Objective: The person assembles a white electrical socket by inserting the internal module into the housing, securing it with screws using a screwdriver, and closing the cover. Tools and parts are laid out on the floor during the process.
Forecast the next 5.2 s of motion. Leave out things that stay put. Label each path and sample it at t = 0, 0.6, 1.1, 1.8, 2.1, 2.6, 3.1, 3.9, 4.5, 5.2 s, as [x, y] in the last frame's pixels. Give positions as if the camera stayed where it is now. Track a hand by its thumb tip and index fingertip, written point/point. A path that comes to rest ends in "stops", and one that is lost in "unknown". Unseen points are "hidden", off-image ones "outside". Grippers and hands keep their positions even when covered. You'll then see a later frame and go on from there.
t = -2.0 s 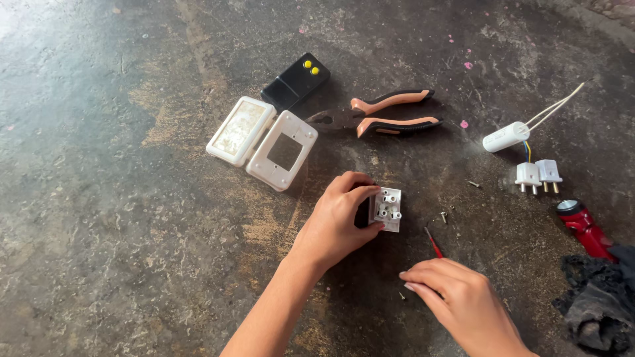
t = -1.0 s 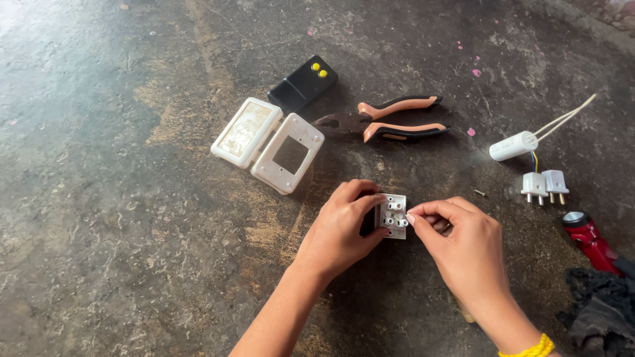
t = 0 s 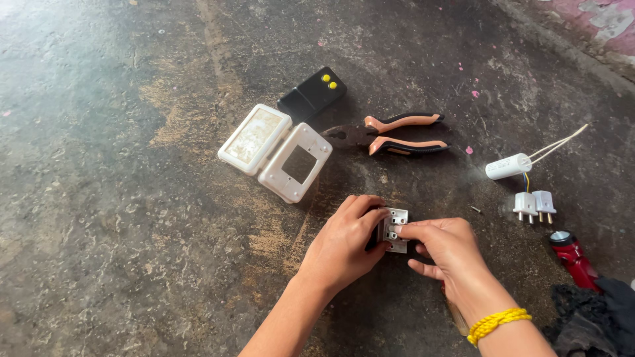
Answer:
white socket module: [395, 230] [395, 231] [395, 232] [401, 236] [457, 237] [420, 192] [365, 220] [384, 239] stops
left hand: [383, 248]/[387, 214] [385, 248]/[388, 215] [387, 246]/[389, 214] [390, 247]/[400, 227] [442, 254]/[453, 230] [397, 205]/[412, 182] [359, 241]/[351, 209] [371, 257]/[377, 223] [374, 254]/[378, 220] [371, 253]/[376, 218]
right hand: [401, 230]/[399, 234] [424, 224]/[417, 226] [401, 236]/[408, 217] [414, 235]/[411, 223] [465, 239]/[470, 218] [424, 241]/[428, 214] [381, 224]/[384, 221] [417, 238]/[417, 230] [407, 240]/[409, 233] [390, 232]/[392, 236]

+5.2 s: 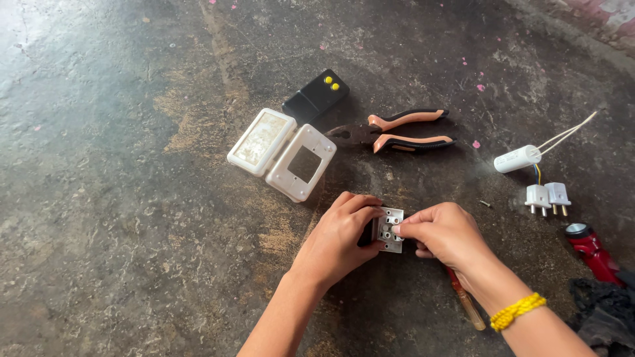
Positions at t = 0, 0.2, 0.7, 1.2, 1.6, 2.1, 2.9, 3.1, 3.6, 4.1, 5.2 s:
white socket module: [390, 230] [390, 230] [389, 229] [391, 229] [399, 239] [396, 243] [398, 248] [401, 244] [401, 242] [400, 244] [415, 232]
red tester screwdriver: [460, 291] [460, 291] [460, 291] [460, 291] [460, 291] [460, 291] [460, 291] [460, 291] [460, 291] [460, 291] [483, 253]
left hand: [378, 249]/[382, 214] [378, 248]/[383, 214] [377, 248]/[380, 213] [383, 256]/[384, 207] [409, 285]/[376, 214] [388, 256]/[394, 229] [384, 255]/[394, 231] [384, 254]/[393, 230] [388, 255]/[397, 226] [387, 258]/[395, 230] [410, 250]/[408, 205]
right hand: [398, 228]/[400, 232] [399, 228]/[404, 231] [405, 227]/[400, 234] [425, 223]/[422, 233] [427, 239]/[433, 235] [410, 247]/[413, 236] [406, 240]/[408, 231] [406, 225]/[411, 217] [414, 260]/[406, 222] [408, 257]/[404, 226] [467, 255]/[465, 237]

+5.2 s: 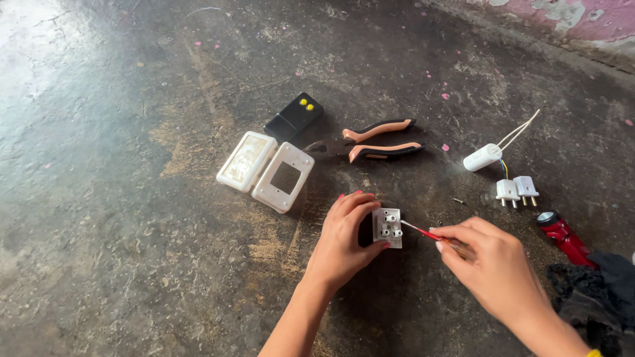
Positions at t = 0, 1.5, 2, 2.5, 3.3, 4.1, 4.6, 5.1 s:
red tester screwdriver: [440, 239] hidden [384, 240] [382, 233] [379, 220] hidden hidden [382, 229]
left hand: [385, 246]/[379, 203] [372, 241]/[373, 212] [365, 242]/[364, 194] [347, 236]/[340, 192] [373, 245]/[369, 213] stops
right hand: [437, 246]/[435, 229] [391, 215]/[389, 210] [400, 215]/[406, 215] [404, 209]/[409, 207] [400, 231]/[416, 220] [403, 229]/[404, 226] [401, 223]/[401, 223] [401, 231]/[408, 233]

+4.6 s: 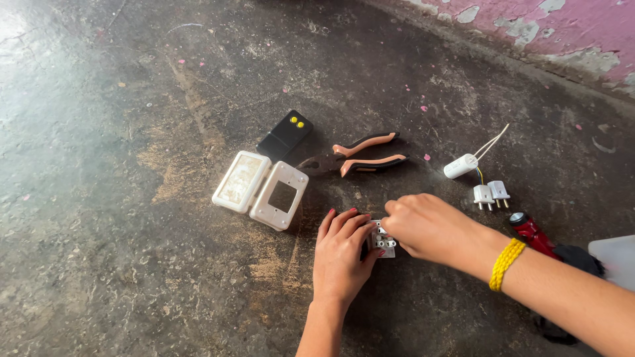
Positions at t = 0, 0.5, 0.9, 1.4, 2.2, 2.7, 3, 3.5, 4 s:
white socket module: [383, 240] [383, 240] [388, 248] [401, 255] [401, 254] [401, 254] [401, 253] [401, 255] [396, 253]
red tester screwdriver: hidden [395, 239] [429, 247] [436, 250] [420, 254] [416, 253] [410, 253] [418, 255] hidden
left hand: [377, 253]/[374, 224] [377, 253]/[375, 225] [376, 259]/[363, 210] [397, 271]/[388, 239] [392, 269]/[387, 242] stops
right hand: [402, 231]/[402, 231] [402, 238]/[407, 240] [436, 256]/[432, 244] [440, 258]/[438, 241] [425, 260]/[426, 249] [427, 258]/[422, 248] [414, 250]/[424, 244] [425, 257]/[429, 249] [421, 257]/[420, 252]

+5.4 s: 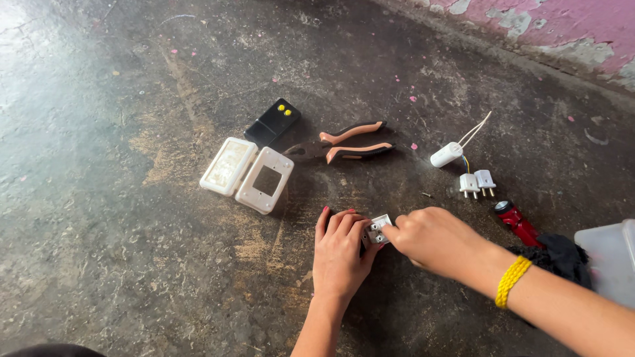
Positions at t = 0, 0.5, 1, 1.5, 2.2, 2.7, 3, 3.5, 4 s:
white socket module: [379, 230] [366, 233] [378, 230] [380, 231] [377, 230] [378, 229] [375, 226] [380, 225] [384, 231]
red tester screwdriver: hidden hidden [391, 232] [399, 227] [389, 228] [383, 228] [404, 230] [436, 232] [455, 256]
left hand: [377, 245]/[368, 222] [372, 243]/[366, 223] [376, 244]/[366, 223] [376, 245]/[366, 218] [372, 244]/[365, 218] [374, 242]/[364, 216] [373, 241]/[363, 215] [376, 232]/[360, 216] [382, 240]/[395, 241]
right hand: [406, 240]/[400, 234] [391, 240]/[392, 236] [397, 231]/[401, 240] [407, 238]/[408, 227] [408, 236]/[394, 225] [396, 224]/[397, 224] [397, 234]/[395, 231] [434, 238]/[428, 237] [425, 251]/[424, 240]

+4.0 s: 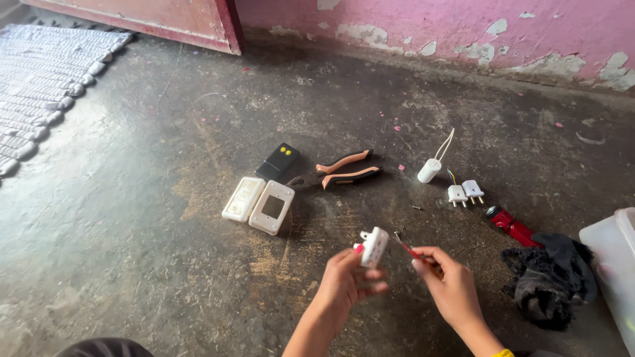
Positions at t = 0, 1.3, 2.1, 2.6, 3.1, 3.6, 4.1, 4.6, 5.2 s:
white socket module: [372, 247] [358, 254] [358, 251] [359, 253] [351, 256] [330, 250] [328, 251] [334, 251] [342, 254]
red tester screwdriver: [415, 255] [383, 261] stops
white hinged socket housing: [258, 205] [258, 205] [258, 205] [287, 225] [310, 248] [312, 246] [305, 245] [312, 245] [334, 236]
left hand: [361, 251]/[377, 252] [366, 263]/[341, 243] [306, 246]/[283, 214] [306, 263]/[293, 237] [327, 292]/[308, 247] [316, 285]/[306, 247] [326, 283]/[313, 243] [344, 281]/[322, 248] [341, 271]/[330, 239]
right hand: [414, 263]/[414, 254] [392, 235]/[395, 231] [399, 247]/[399, 238] [350, 268]/[368, 239] [346, 275]/[349, 237] [323, 263]/[317, 234] [335, 263]/[335, 254] [390, 260]/[385, 253] [412, 263]/[416, 255]

